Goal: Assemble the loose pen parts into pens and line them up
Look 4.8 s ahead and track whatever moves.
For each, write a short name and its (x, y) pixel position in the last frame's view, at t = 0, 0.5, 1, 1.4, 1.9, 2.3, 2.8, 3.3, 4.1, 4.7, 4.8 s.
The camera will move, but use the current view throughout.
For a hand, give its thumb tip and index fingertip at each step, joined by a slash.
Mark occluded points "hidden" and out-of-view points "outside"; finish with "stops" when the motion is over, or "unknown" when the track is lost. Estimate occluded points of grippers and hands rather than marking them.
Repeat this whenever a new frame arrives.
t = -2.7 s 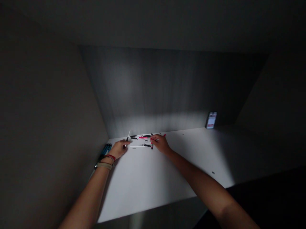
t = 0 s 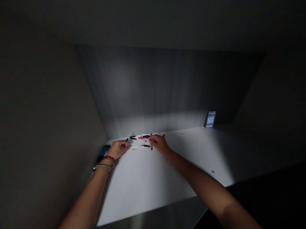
red pen barrel: (152, 145) (148, 147) (143, 151) (143, 151) (144, 150) (143, 152) (144, 151) (146, 148) (155, 139) stops
black pen grip with white refill: (127, 139) (131, 134) (139, 135) (139, 135) (139, 135) (140, 135) (140, 135) (139, 134) (144, 140) (140, 143) (140, 142)
left hand: (130, 146)/(130, 146) (136, 140)/(135, 138) (145, 139)/(143, 137) (145, 140)/(144, 139) (144, 140)/(143, 138) (146, 140)/(144, 139) (146, 140)/(144, 139) (141, 139)/(142, 138) (142, 146)/(144, 146) (139, 146)/(142, 144) (139, 146)/(142, 144)
right hand: (149, 141)/(149, 140) (145, 143)/(146, 140) (141, 148)/(145, 138) (142, 146)/(147, 138) (143, 145)/(147, 138) (143, 146)/(147, 138) (144, 145)/(147, 138) (145, 143)/(147, 139) (153, 136)/(152, 136) stops

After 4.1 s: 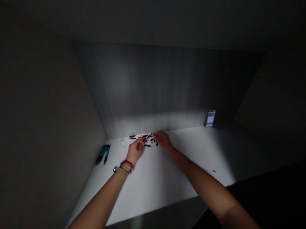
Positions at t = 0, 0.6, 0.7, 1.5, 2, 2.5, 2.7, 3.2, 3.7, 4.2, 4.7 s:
red pen barrel: (155, 139) (156, 138) (156, 138) (152, 144) (152, 145) (151, 144) (152, 145) (150, 145) (150, 146) (153, 143) (152, 144)
left hand: (143, 146)/(144, 145) (139, 146)/(142, 143) (139, 146)/(143, 143) (143, 146)/(146, 147) (147, 145)/(147, 147) (146, 143)/(145, 150) (147, 145)/(146, 146) (145, 147)/(147, 146) (144, 146)/(146, 146) (145, 143)/(142, 142) (144, 142)/(142, 140)
right hand: (153, 136)/(153, 136) (152, 137)/(153, 137) (153, 137)/(153, 137) (150, 145)/(148, 145) (149, 146)/(149, 145) (149, 146)/(147, 146) (149, 146)/(148, 145) (148, 148)/(148, 145) (148, 147)/(148, 147) (149, 145)/(150, 144) (149, 143)/(151, 148)

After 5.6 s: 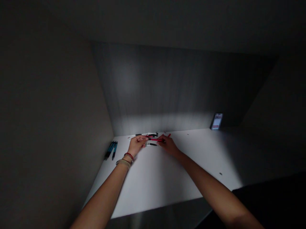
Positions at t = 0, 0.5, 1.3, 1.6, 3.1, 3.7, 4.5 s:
red pen barrel: (156, 139) (157, 140) (154, 140) (155, 140) (147, 144) (147, 143) (152, 147)
black pen grip with white refill: (150, 139) (151, 140) (148, 141) (149, 143) (153, 144) (153, 143) (158, 151)
left hand: (149, 139)/(147, 139) (149, 139)/(147, 139) (147, 142)/(145, 139) (150, 144)/(149, 143) (146, 145)/(148, 141) (149, 143)/(148, 143) (153, 144)/(152, 145)
right hand: (156, 142)/(157, 141) (157, 141)/(156, 143) (158, 139)/(158, 143) (158, 138)/(159, 137) (160, 143)/(159, 143) (159, 143)/(158, 143) (152, 145)/(155, 147)

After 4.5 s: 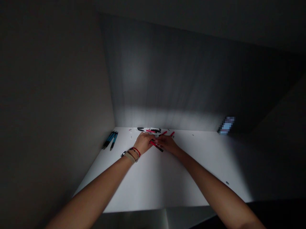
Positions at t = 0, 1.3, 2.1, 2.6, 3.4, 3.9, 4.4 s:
red pen barrel: (153, 144) (150, 137) (154, 138) stops
black pen grip with white refill: (160, 149) (157, 136) (159, 137) stops
left hand: (155, 141)/(155, 141) (156, 137)/(150, 134) (156, 138)/(159, 137) stops
right hand: (155, 141)/(157, 144) (160, 136)/(160, 135) (161, 133)/(162, 140) (161, 134)/(162, 142) (161, 133)/(163, 141) (161, 134)/(163, 142) (161, 136)/(163, 139)

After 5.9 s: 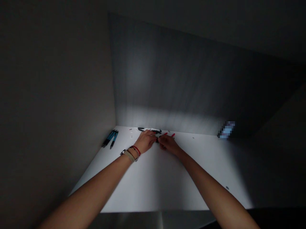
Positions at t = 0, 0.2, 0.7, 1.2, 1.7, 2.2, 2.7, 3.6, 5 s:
red pen barrel: (153, 138) (152, 132) (131, 125) (126, 129) (121, 133) (117, 137) stops
black pen grip with white refill: hidden hidden (133, 120) (121, 130) (116, 137) (112, 143) stops
black pen grip section: (156, 141) (156, 141) (156, 141) (156, 141) (156, 141) (156, 141) (156, 141) (156, 143) (156, 134)
left hand: (156, 140)/(158, 141) (154, 137)/(158, 137) (132, 125)/(135, 122) (123, 132)/(122, 133) (120, 134)/(121, 132) (140, 129)/(143, 128) (151, 143)/(154, 138) (151, 142)/(155, 142) (153, 135)/(154, 135)
right hand: (158, 139)/(159, 142) (158, 139)/(158, 141) (157, 140)/(159, 144) (159, 139)/(160, 142) (170, 133)/(168, 137) (167, 137)/(166, 141) (159, 145)/(159, 143) (162, 140)/(161, 140) (162, 137)/(162, 135)

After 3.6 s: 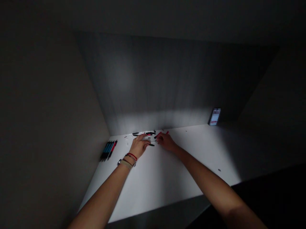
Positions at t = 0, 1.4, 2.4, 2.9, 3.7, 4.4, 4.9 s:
black pen grip section: (151, 144) (148, 137) (130, 131) (138, 136) (139, 139) (141, 139) (143, 139)
left hand: (148, 144)/(151, 143) (147, 138)/(148, 137) (133, 132)/(131, 132) (139, 138)/(140, 136) (140, 139)/(140, 139) stops

